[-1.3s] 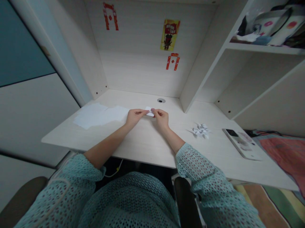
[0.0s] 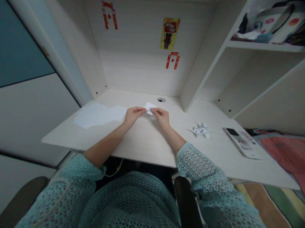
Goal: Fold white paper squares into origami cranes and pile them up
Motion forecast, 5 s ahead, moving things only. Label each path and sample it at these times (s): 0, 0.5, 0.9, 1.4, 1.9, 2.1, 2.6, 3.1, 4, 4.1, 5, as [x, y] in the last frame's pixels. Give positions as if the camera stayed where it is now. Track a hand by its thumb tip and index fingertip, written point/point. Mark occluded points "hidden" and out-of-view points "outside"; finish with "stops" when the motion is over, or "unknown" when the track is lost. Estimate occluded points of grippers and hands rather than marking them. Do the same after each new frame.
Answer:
left hand: [147, 111]/[146, 110] [146, 110]/[145, 110] [146, 112]/[145, 110] [146, 112]/[144, 111] [147, 112]/[145, 111] [147, 112]/[145, 107] [147, 112]/[145, 106] [149, 114]/[146, 104] [148, 112]/[148, 107] stops

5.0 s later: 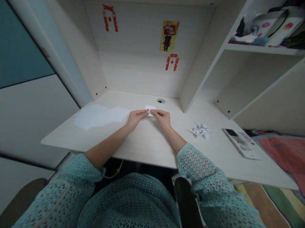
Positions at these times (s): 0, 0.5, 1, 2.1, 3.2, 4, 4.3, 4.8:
partly folded white paper square: [150, 110] [149, 110] [149, 110] [149, 111] [149, 111] [150, 112] [149, 117] [148, 117]
left hand: [149, 113]/[149, 110] [147, 112]/[147, 110] [148, 112]/[147, 109] [148, 114]/[145, 112] [149, 114]/[150, 115] [149, 113]/[150, 113] [150, 114]/[149, 116] [149, 114]/[146, 117]
right hand: [152, 112]/[151, 111] [151, 112]/[151, 110] [151, 112]/[151, 111] [151, 113]/[155, 111] [150, 114]/[153, 110] [155, 111]/[153, 107] [151, 113]/[148, 108] [150, 113]/[152, 120]

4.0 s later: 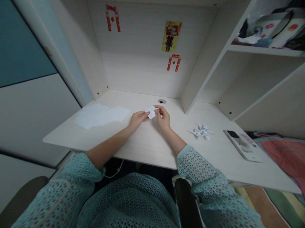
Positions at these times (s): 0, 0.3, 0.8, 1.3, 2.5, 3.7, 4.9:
left hand: [150, 113]/[150, 113] [151, 114]/[150, 116] [150, 114]/[147, 118] [150, 113]/[146, 119] [146, 111]/[143, 105] [149, 115]/[148, 108] [148, 110]/[147, 111]
right hand: [156, 111]/[154, 107] [152, 113]/[149, 108] [151, 113]/[153, 120] [152, 112]/[153, 118] [151, 114]/[149, 109] [151, 115]/[150, 110] [152, 113]/[151, 111]

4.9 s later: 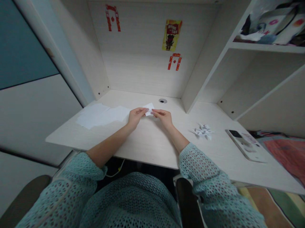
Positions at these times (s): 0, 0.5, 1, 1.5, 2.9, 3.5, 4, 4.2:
left hand: [148, 110]/[148, 111] [149, 111]/[148, 111] [149, 111]/[148, 111] [149, 111]/[147, 112] [149, 112]/[142, 111] [151, 114]/[146, 111] stops
right hand: [152, 113]/[152, 111] [154, 111]/[153, 109] [154, 111]/[154, 109] [154, 112]/[154, 109] [153, 112]/[153, 110] [152, 113]/[153, 113] [152, 114]/[153, 117] [152, 113]/[153, 117]

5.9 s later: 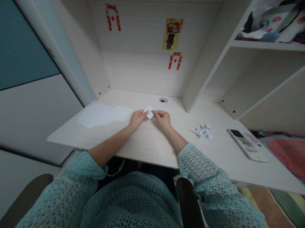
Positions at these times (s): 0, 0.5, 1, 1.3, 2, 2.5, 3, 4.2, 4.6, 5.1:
right hand: [153, 111]/[152, 116] [154, 110]/[153, 115] [153, 112]/[153, 112] [152, 113]/[153, 112] [153, 112]/[152, 111] [153, 110]/[152, 110] stops

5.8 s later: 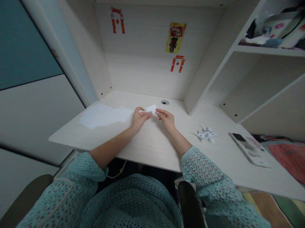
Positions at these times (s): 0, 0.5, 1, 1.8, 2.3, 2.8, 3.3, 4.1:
partly folded white paper square: [151, 109] [151, 110] [153, 111] [152, 111] [153, 112] [150, 112] [153, 115] [152, 112]
left hand: [152, 113]/[145, 110] [153, 115]/[151, 111] [153, 115]/[151, 111] [154, 114]/[152, 111] [153, 115]/[151, 111] [150, 115]/[147, 110] [152, 119]/[152, 113] [152, 114]/[152, 109]
right hand: [157, 112]/[156, 110] [157, 112]/[158, 107] [154, 115]/[155, 117] [157, 113]/[154, 117] [155, 114]/[156, 117] [155, 114]/[154, 119] [154, 117]/[155, 112] [153, 117]/[153, 110]

